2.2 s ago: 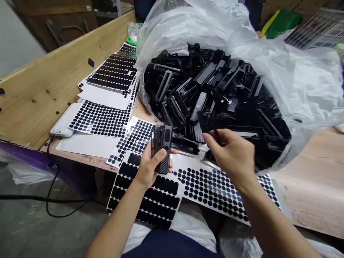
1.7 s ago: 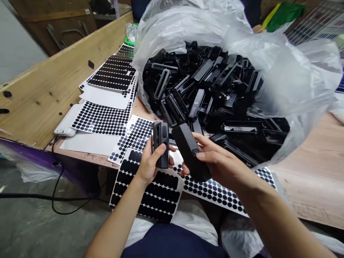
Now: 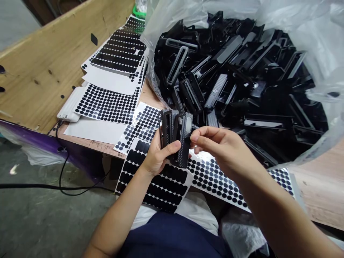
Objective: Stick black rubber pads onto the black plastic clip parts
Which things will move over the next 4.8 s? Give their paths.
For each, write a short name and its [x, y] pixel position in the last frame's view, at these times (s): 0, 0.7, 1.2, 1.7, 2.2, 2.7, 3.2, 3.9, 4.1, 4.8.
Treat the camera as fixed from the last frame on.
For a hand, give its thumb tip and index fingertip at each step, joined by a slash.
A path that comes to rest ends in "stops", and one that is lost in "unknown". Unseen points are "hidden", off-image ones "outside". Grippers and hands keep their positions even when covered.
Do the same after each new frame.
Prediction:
stack of black plastic clips: [169, 130] [170, 130] [161, 127] [159, 126] [158, 126] [159, 126] [163, 128] stops
black plastic clip: [184, 140] [185, 140] [172, 134] [132, 127] [172, 136] [172, 138] [173, 144] [171, 144] stops
oblong black rubber pad: hidden hidden hidden hidden hidden [177, 162] [193, 130] [180, 131] stops
left hand: [184, 140]/[176, 129] [183, 141]/[175, 129] [165, 130]/[169, 129] [119, 120]/[145, 121] [165, 133]/[165, 129] [164, 133]/[165, 129] [167, 138]/[167, 131] stops
right hand: [186, 136]/[190, 142] [184, 138]/[190, 144] [179, 145]/[180, 145] [182, 161]/[174, 146] [182, 155]/[182, 160] [182, 154]/[183, 158] [198, 121]/[198, 126] [185, 124]/[188, 129] [183, 124]/[186, 128] [186, 125]/[184, 127]

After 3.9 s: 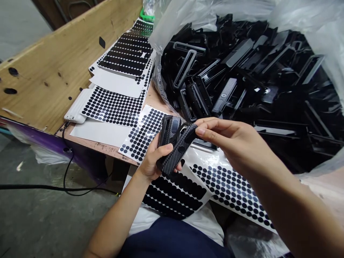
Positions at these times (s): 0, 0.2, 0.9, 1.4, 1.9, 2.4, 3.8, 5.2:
stack of black plastic clips: [169, 132] [168, 131] [168, 132] [173, 136] outside hidden hidden hidden
black plastic clip: [251, 160] [251, 160] [251, 160] [251, 160] [251, 160] [246, 153] [172, 144] [172, 145]
left hand: [173, 143]/[173, 135] [172, 142]/[173, 136] [173, 143]/[173, 136] [179, 149]/[174, 128] [182, 139]/[181, 130] [180, 139]/[179, 131] [167, 136]/[178, 147] [176, 144]/[179, 142]
right hand: [194, 130]/[196, 135] [192, 130]/[194, 134] [195, 131]/[192, 132] [179, 134]/[187, 109] outside/[311, 241] [259, 147]/[256, 134] [180, 143]/[186, 148] [180, 141]/[185, 135]

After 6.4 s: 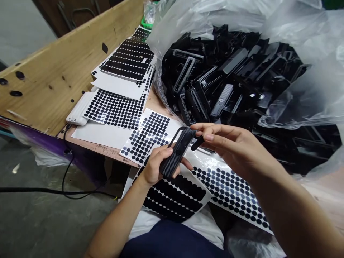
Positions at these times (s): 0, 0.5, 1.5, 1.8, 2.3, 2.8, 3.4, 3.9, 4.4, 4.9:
black plastic clip: [177, 152] [177, 153] [176, 153] [176, 153] [176, 154] [168, 142] [169, 141] [168, 133] [156, 129] [159, 130]
black plastic clip: [202, 141] [202, 141] [202, 141] [202, 141] [202, 141] [199, 137] [197, 175] [180, 144] [164, 139] [171, 139]
oblong black rubber pad: [197, 143] [186, 142] [185, 143] [185, 143] [184, 143] [167, 129] [170, 130] hidden hidden hidden
left hand: [173, 147]/[182, 157] [174, 148]/[184, 158] [175, 148]/[184, 160] [175, 149]/[184, 159] [174, 149]/[181, 160] [166, 137]/[176, 146] [170, 139]/[177, 150] [177, 145]/[177, 143] [158, 137]/[170, 142] [168, 139]/[173, 140]
right hand: [202, 135]/[204, 139] [192, 134]/[192, 136] [187, 136]/[189, 135] [187, 135]/[189, 135] [187, 137]/[191, 123] [196, 141]/[199, 145] [189, 163]/[179, 161] [203, 98]/[196, 110] [175, 150]/[175, 151] [175, 149]/[180, 153]

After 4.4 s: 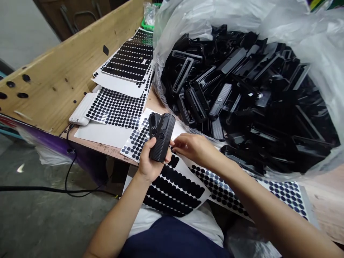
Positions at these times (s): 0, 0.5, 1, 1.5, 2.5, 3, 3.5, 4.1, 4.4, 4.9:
black plastic clip: [154, 128] [157, 128] [161, 131] [161, 131] [155, 129] [151, 125] [156, 126] [169, 130] stops
black plastic clip: [162, 138] [170, 138] [174, 140] [174, 140] [166, 136] [161, 136] [166, 135] [177, 145] stops
oblong black rubber pad: hidden hidden hidden hidden hidden hidden [175, 160] [194, 134] [186, 133] [185, 132]
left hand: [157, 135]/[168, 141] [166, 137]/[171, 138] [173, 139]/[170, 137] [173, 142]/[171, 137] [162, 135]/[171, 139] [152, 135]/[168, 141] [160, 132]/[171, 138] [172, 141]/[174, 141] stops
right hand: [174, 148]/[174, 150] [174, 147]/[178, 151] [177, 139]/[182, 143] [172, 139]/[179, 141] [180, 150]/[180, 151] [179, 164]/[176, 152] [175, 162]/[175, 154] [199, 128]/[197, 130] [191, 128]/[191, 129] [189, 127]/[189, 128]

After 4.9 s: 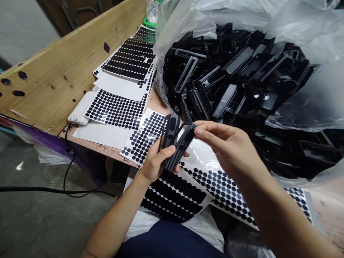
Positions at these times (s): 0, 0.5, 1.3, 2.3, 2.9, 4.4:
black plastic clip: [170, 132] [170, 132] [171, 132] [171, 133] [170, 132] [158, 132]
black plastic clip: [179, 147] [178, 148] [179, 148] [179, 149] [178, 148] [167, 141]
left hand: [175, 145]/[177, 144] [177, 146]/[178, 144] [176, 145]/[178, 145] [177, 146]/[178, 146] [177, 146]/[178, 145] [166, 136]/[167, 130]
right hand: [193, 130]/[192, 131] [192, 133]/[192, 133] [195, 132]/[193, 134] [192, 132]/[191, 133] [192, 135]/[192, 131] [228, 133]/[228, 131]

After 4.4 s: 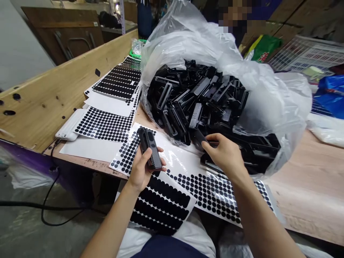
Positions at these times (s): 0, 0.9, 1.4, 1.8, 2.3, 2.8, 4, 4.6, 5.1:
black plastic clip: [145, 143] [146, 148] [143, 147] [143, 146] [135, 148] [141, 146] [143, 147] [137, 143] [147, 145]
black plastic clip: [153, 150] [153, 153] [153, 153] [150, 148] [139, 151] [146, 148] [148, 147] [141, 143] [151, 143]
black plastic clip: [203, 141] [211, 142] [216, 137] [158, 151] [145, 155] [154, 154] [156, 157] [148, 150] [157, 159]
round black rubber pad: hidden hidden hidden hidden [154, 146] [165, 140] [157, 154] [148, 147] hidden
left hand: [152, 146]/[153, 142] [151, 148]/[155, 144] [149, 145]/[151, 142] [152, 153]/[150, 140] [140, 148]/[147, 145] [149, 149]/[151, 142] [152, 151]/[150, 144] [141, 144]/[150, 143] [151, 151]/[155, 144]
right hand: [202, 142]/[203, 140] [218, 141]/[221, 140] [214, 146]/[212, 148] [157, 165]/[161, 165] [156, 145]/[157, 149] [161, 140]/[164, 144] [156, 153]/[160, 151] [161, 180]/[157, 183] [166, 141]/[168, 144]

